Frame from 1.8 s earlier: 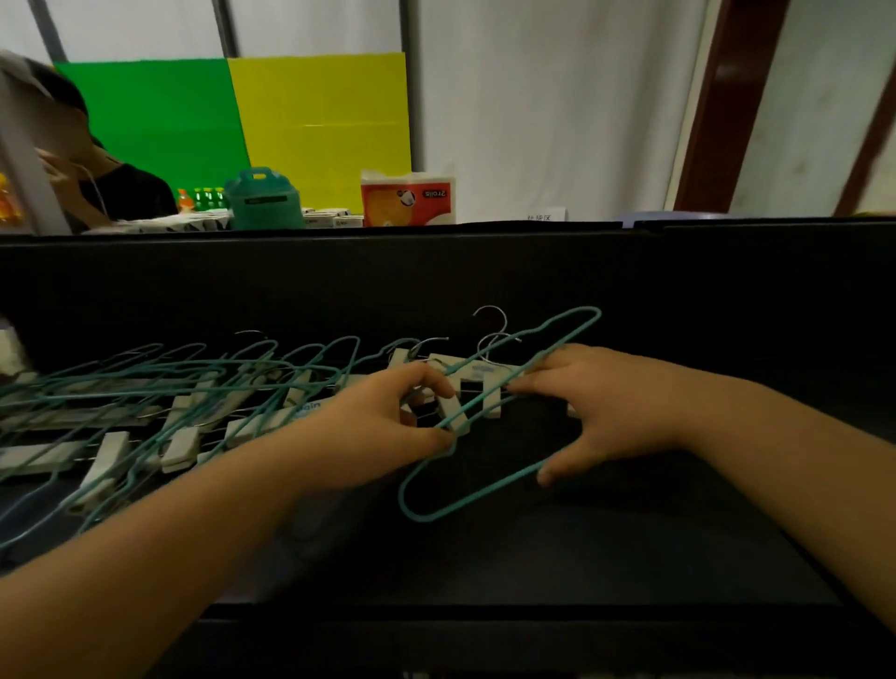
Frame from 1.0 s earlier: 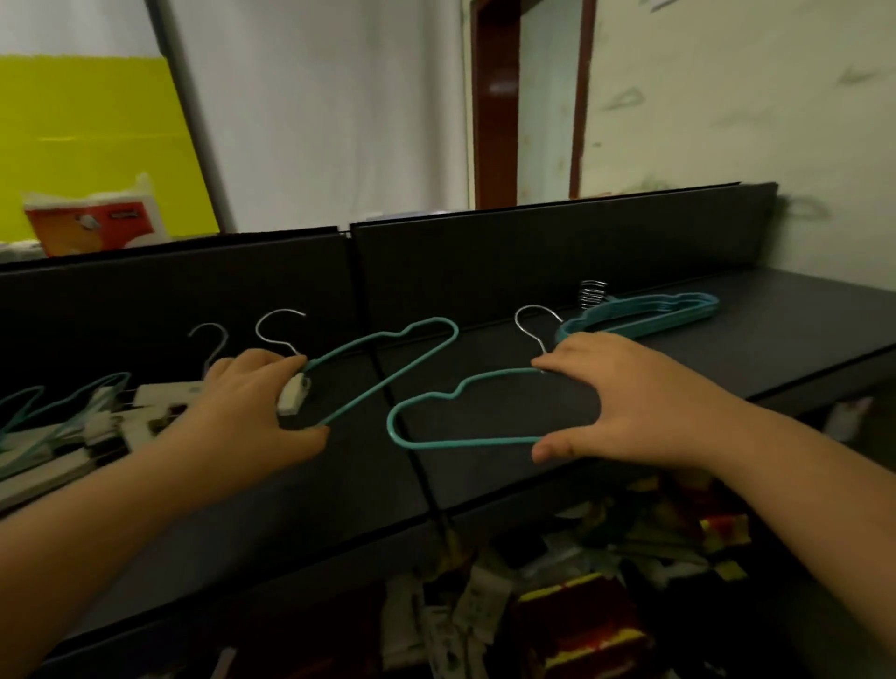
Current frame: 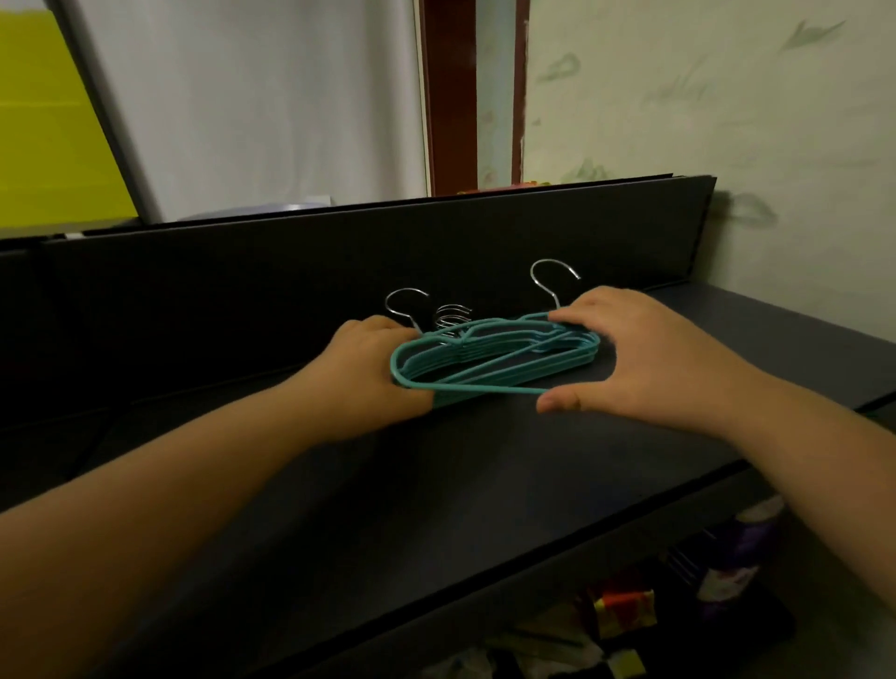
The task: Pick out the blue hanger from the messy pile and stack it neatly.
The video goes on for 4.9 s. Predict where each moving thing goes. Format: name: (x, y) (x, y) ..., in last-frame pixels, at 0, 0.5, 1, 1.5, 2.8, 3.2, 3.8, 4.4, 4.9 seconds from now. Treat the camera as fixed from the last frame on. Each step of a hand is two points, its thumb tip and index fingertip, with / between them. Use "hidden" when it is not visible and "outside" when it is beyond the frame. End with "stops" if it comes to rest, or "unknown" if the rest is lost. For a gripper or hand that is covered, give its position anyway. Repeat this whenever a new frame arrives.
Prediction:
teal plastic hanger: (431, 361) (479, 348) (493, 348) hidden hidden hidden hidden hidden hidden
teal plastic hanger: (552, 356) (547, 332) (514, 328) (452, 362) (452, 363) (420, 371) (417, 370) (423, 358) (423, 358)
left hand: (447, 394)/(441, 343) (489, 375)/(490, 331) (458, 377)/(459, 327) (340, 386)/(326, 342) (421, 411)/(405, 364) (370, 420)/(358, 367) (353, 434)/(335, 346) (16, 572)/outside outside
right hand: (535, 402)/(541, 316) (568, 351)/(546, 287) (541, 342)/(517, 282) (475, 379)/(466, 338) (562, 368)/(538, 342) (526, 381)/(506, 350) (515, 387)/(497, 322) (351, 446)/(343, 371) outside

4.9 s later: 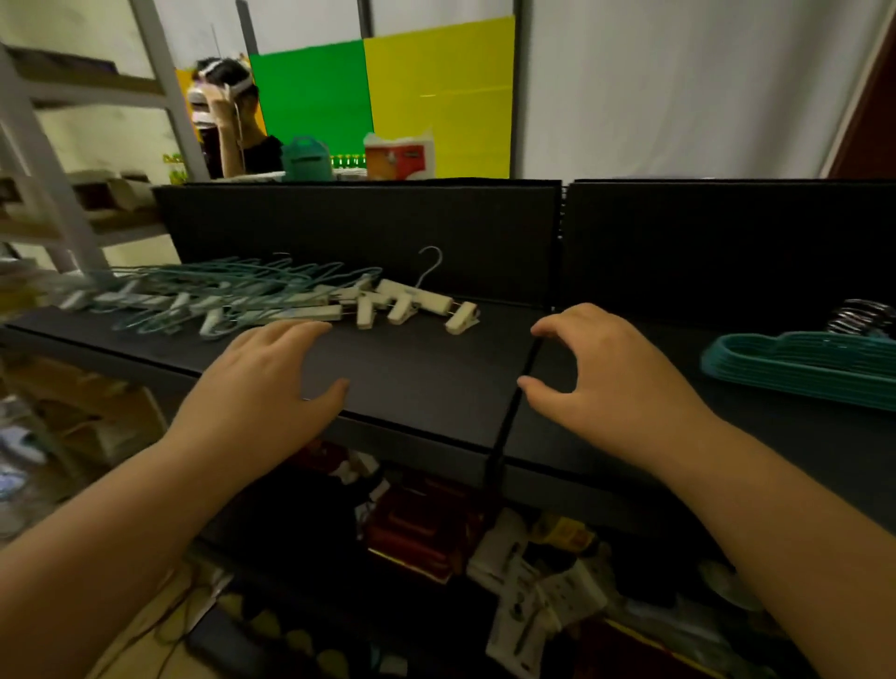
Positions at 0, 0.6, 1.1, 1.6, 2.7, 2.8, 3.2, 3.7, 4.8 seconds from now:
teal plastic hanger: hidden hidden (169, 257) (216, 265) (105, 258) (100, 258) (101, 256) (94, 253) (111, 247)
teal plastic hanger: hidden hidden hidden hidden (157, 270) (157, 270) (167, 271) (156, 258) (197, 267)
left hand: (354, 377)/(333, 308) (255, 313)/(246, 272) (247, 285)/(254, 262) (237, 284)/(257, 261) (127, 264)/(124, 240) (123, 264)/(119, 240) (121, 263)/(120, 239) (111, 260)/(117, 237) (133, 258)/(139, 227)
right hand: (514, 379)/(524, 320) (330, 308)/(343, 272) (300, 287)/(315, 257) (266, 288)/(285, 264) (173, 281)/(182, 260) (167, 280)/(174, 260) (163, 280)/(179, 269) (145, 265)/(169, 254) (196, 280)/(219, 254)

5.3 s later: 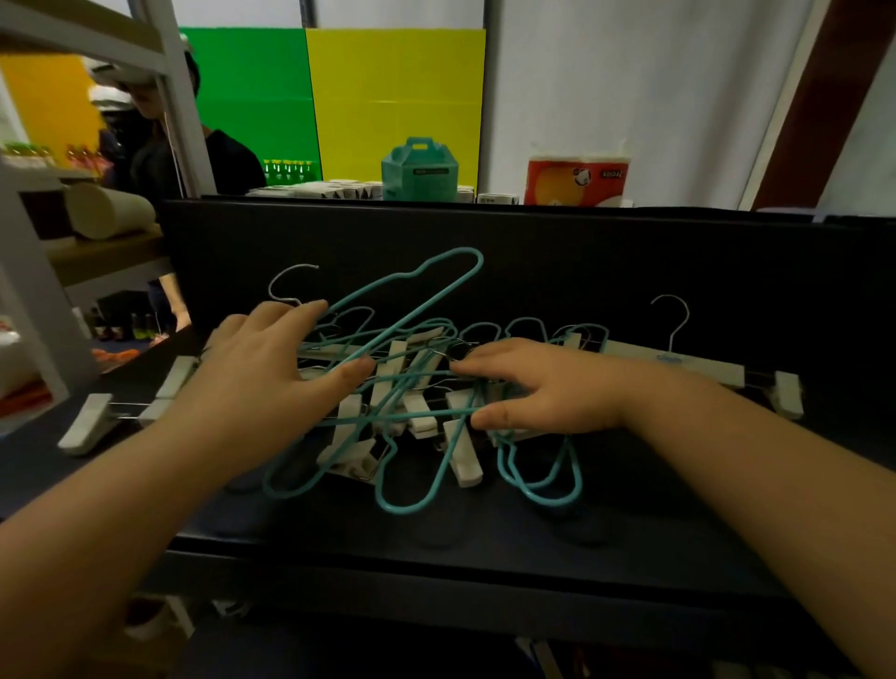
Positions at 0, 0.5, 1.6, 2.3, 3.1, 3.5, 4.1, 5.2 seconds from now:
teal plastic hanger: (333, 340) (343, 335) (344, 338) (344, 328) (342, 306) (501, 340) outside outside
teal plastic hanger: (468, 392) (484, 397) (467, 399) (455, 375) (579, 275) (865, 355) outside outside
left hand: (369, 358)/(323, 288) (377, 353)/(335, 281) (380, 355)/(339, 288) (380, 343)/(339, 279) (386, 322)/(328, 269) (570, 386)/(494, 293) outside outside
right hand: (472, 413)/(447, 358) (502, 423)/(456, 366) (489, 423)/(433, 379) (485, 396)/(458, 394) (576, 325)/(575, 218) (862, 410)/(877, 293) outside outside

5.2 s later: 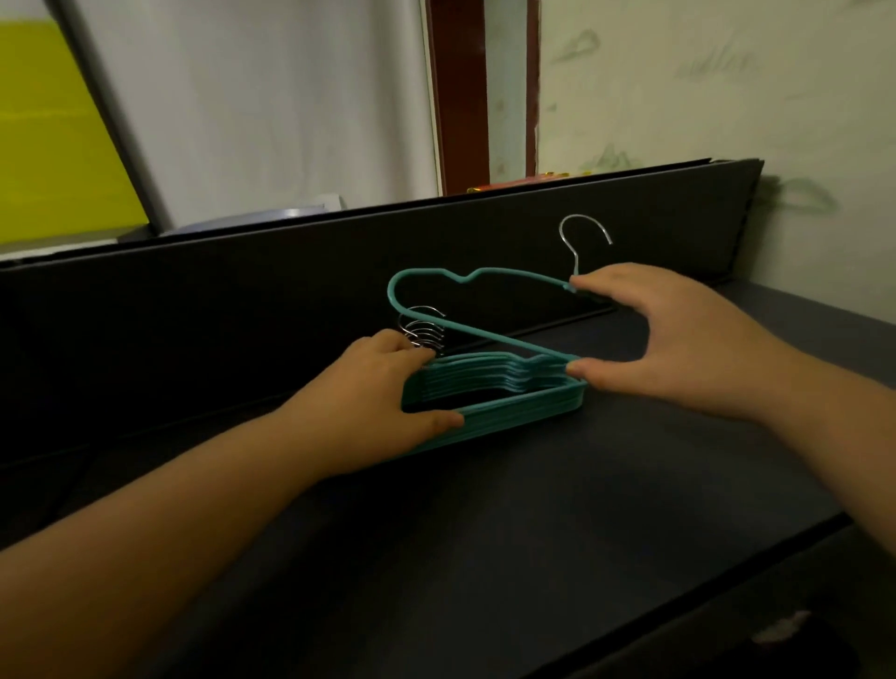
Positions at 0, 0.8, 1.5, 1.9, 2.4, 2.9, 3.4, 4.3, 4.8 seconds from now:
teal plastic hanger: (574, 325) (557, 308) (478, 348) (441, 375) (431, 384) (412, 388) (412, 388) hidden hidden
left hand: (467, 415)/(441, 338) (466, 409)/(445, 340) (306, 392)/(311, 359) (251, 411)/(259, 370) (241, 432)/(237, 383) (116, 544)/(65, 445) unknown
right hand: (571, 367)/(562, 271) (582, 347)/(550, 259) (498, 377)/(463, 295) (456, 402)/(418, 320) (448, 415)/(411, 339) (356, 410)/(335, 344) outside outside outside

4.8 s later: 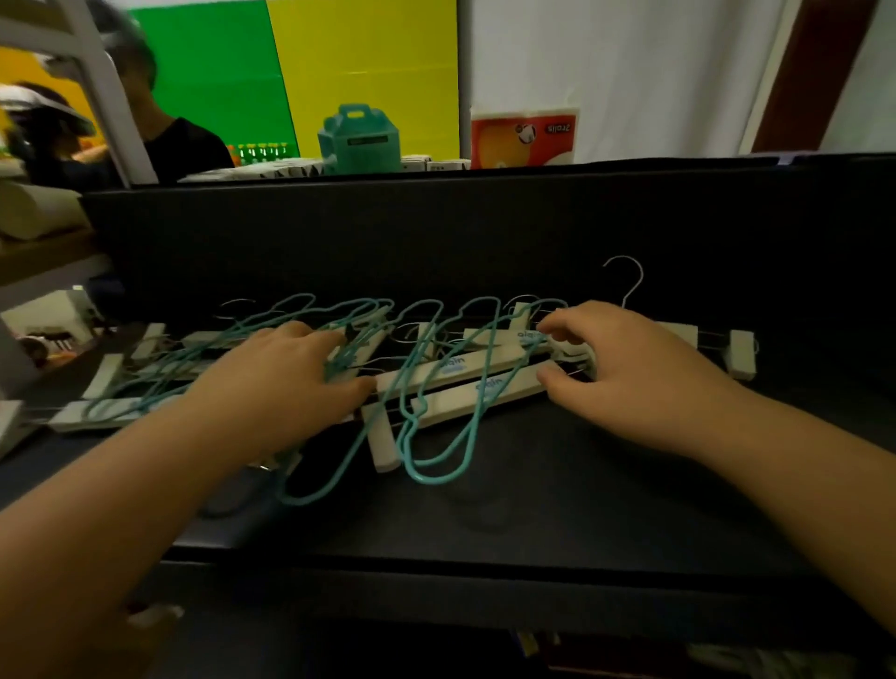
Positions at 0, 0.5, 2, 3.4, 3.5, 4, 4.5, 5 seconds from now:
teal plastic hanger: (451, 385) (451, 385) (465, 355) (744, 361) (826, 371) outside outside outside
teal plastic hanger: (479, 375) (479, 375) (489, 367) outside outside outside outside outside
left hand: (385, 376)/(345, 329) (444, 384)/(415, 353) (467, 405)/(459, 376) (778, 437)/(761, 294) (877, 454)/(848, 306) outside outside outside
right hand: (530, 366)/(526, 307) (519, 362)/(518, 304) (501, 394)/(458, 334) outside outside outside outside outside

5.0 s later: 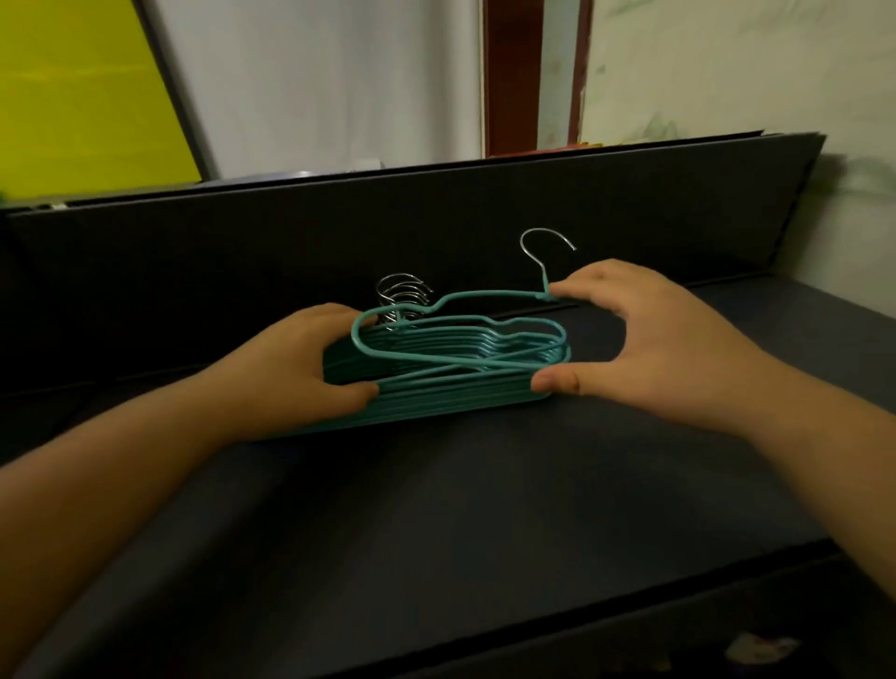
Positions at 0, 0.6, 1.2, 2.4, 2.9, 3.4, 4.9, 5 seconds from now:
teal plastic hanger: (389, 353) (396, 354) (377, 367) hidden hidden hidden hidden hidden
teal plastic hanger: (543, 332) (524, 325) (399, 345) (409, 343) (409, 343) hidden hidden hidden
left hand: (381, 390)/(397, 324) (377, 391)/(395, 310) (151, 422)/(164, 357) (106, 459)/(80, 361) outside outside outside outside
right hand: (537, 383)/(537, 281) (523, 367)/(518, 270) (350, 391)/(380, 298) (310, 408)/(322, 322) outside outside outside outside

